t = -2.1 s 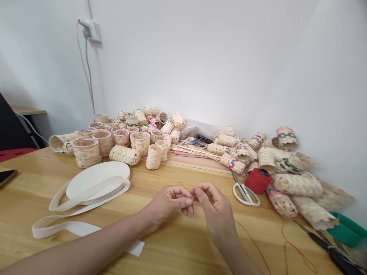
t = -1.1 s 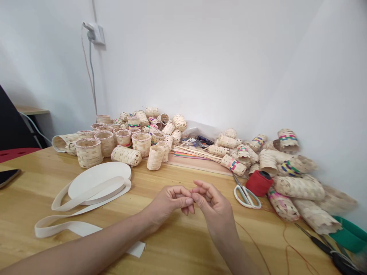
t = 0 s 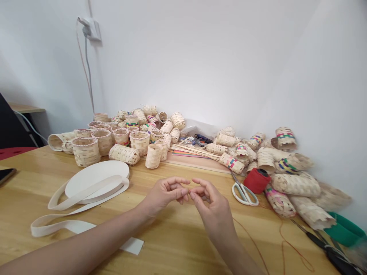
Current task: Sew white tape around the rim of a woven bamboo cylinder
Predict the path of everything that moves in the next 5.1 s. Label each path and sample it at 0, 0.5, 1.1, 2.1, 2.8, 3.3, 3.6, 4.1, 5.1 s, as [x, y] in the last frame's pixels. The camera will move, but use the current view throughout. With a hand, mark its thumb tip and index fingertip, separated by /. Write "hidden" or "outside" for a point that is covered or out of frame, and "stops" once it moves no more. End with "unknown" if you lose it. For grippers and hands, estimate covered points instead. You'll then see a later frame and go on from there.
sewing needle: [186, 188] [185, 185] [181, 181] [191, 192] [191, 192] [191, 192] [191, 192] [191, 193] [182, 179]
left hand: [190, 191]/[190, 184] [191, 190]/[187, 194] [187, 185]/[184, 189] [194, 196]/[193, 202] [193, 196]/[193, 203] [194, 197]/[194, 202] [194, 197]/[194, 202] [195, 197]/[194, 202] [183, 181]/[184, 183]
right hand: [193, 192]/[191, 181] [191, 194]/[186, 192] [197, 189]/[194, 195] stops

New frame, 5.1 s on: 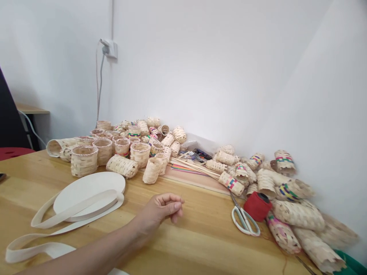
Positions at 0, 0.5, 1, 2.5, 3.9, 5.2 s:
sewing needle: [182, 201] [175, 176] [157, 200] [164, 215] stops
left hand: [183, 205]/[183, 205] [176, 182]/[176, 185] [159, 208]/[158, 210] [165, 221]/[166, 228] [165, 218]/[165, 224] [165, 220]/[165, 224]

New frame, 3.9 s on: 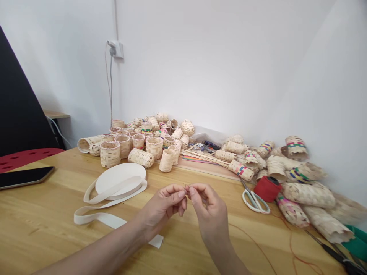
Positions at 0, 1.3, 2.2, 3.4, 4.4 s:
length of red thread: [254, 242] [248, 237] [246, 235] [247, 230] [247, 230]

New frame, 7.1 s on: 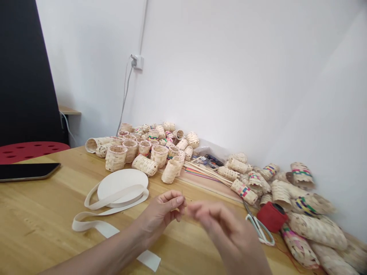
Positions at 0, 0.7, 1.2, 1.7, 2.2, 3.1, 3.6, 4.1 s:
sewing needle: [182, 194] [187, 202] [188, 204] stops
length of red thread: [284, 254] [255, 244] [256, 246] [257, 245] [255, 245] [259, 248] [259, 246] [259, 245]
left hand: [183, 198]/[183, 202] [189, 206]/[189, 211] [190, 207]/[190, 212] [190, 209]/[190, 213] stops
right hand: [206, 225]/[195, 233] [195, 202]/[190, 207] [195, 205]/[191, 209] [195, 204]/[190, 208] [196, 205]/[192, 209] [196, 205]/[191, 211] stops

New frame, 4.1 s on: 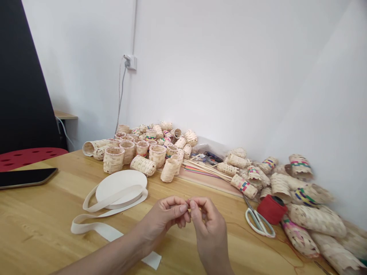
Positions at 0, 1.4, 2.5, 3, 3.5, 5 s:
sewing needle: [186, 202] [187, 202] [182, 193] [181, 195] [180, 192] [183, 196]
length of red thread: [256, 237] [255, 236] hidden hidden [283, 259] [275, 262]
left hand: [188, 207]/[188, 212] [187, 205]/[188, 211] [181, 196]/[180, 200] [183, 198]/[183, 196] [181, 196]/[181, 200] [185, 199]/[184, 207]

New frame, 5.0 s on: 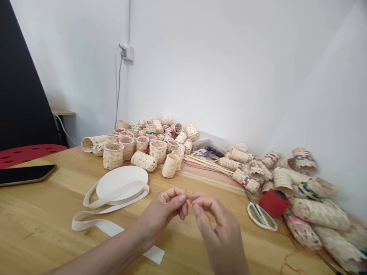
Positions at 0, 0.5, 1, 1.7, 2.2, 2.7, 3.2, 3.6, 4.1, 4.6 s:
sewing needle: [186, 193] [197, 155] [220, 133] [226, 149] stops
length of red thread: [287, 264] hidden hidden [232, 151] stops
left hand: [188, 196]/[187, 204] [199, 158]/[198, 166] [221, 135]/[222, 142] [229, 150]/[230, 159] stops

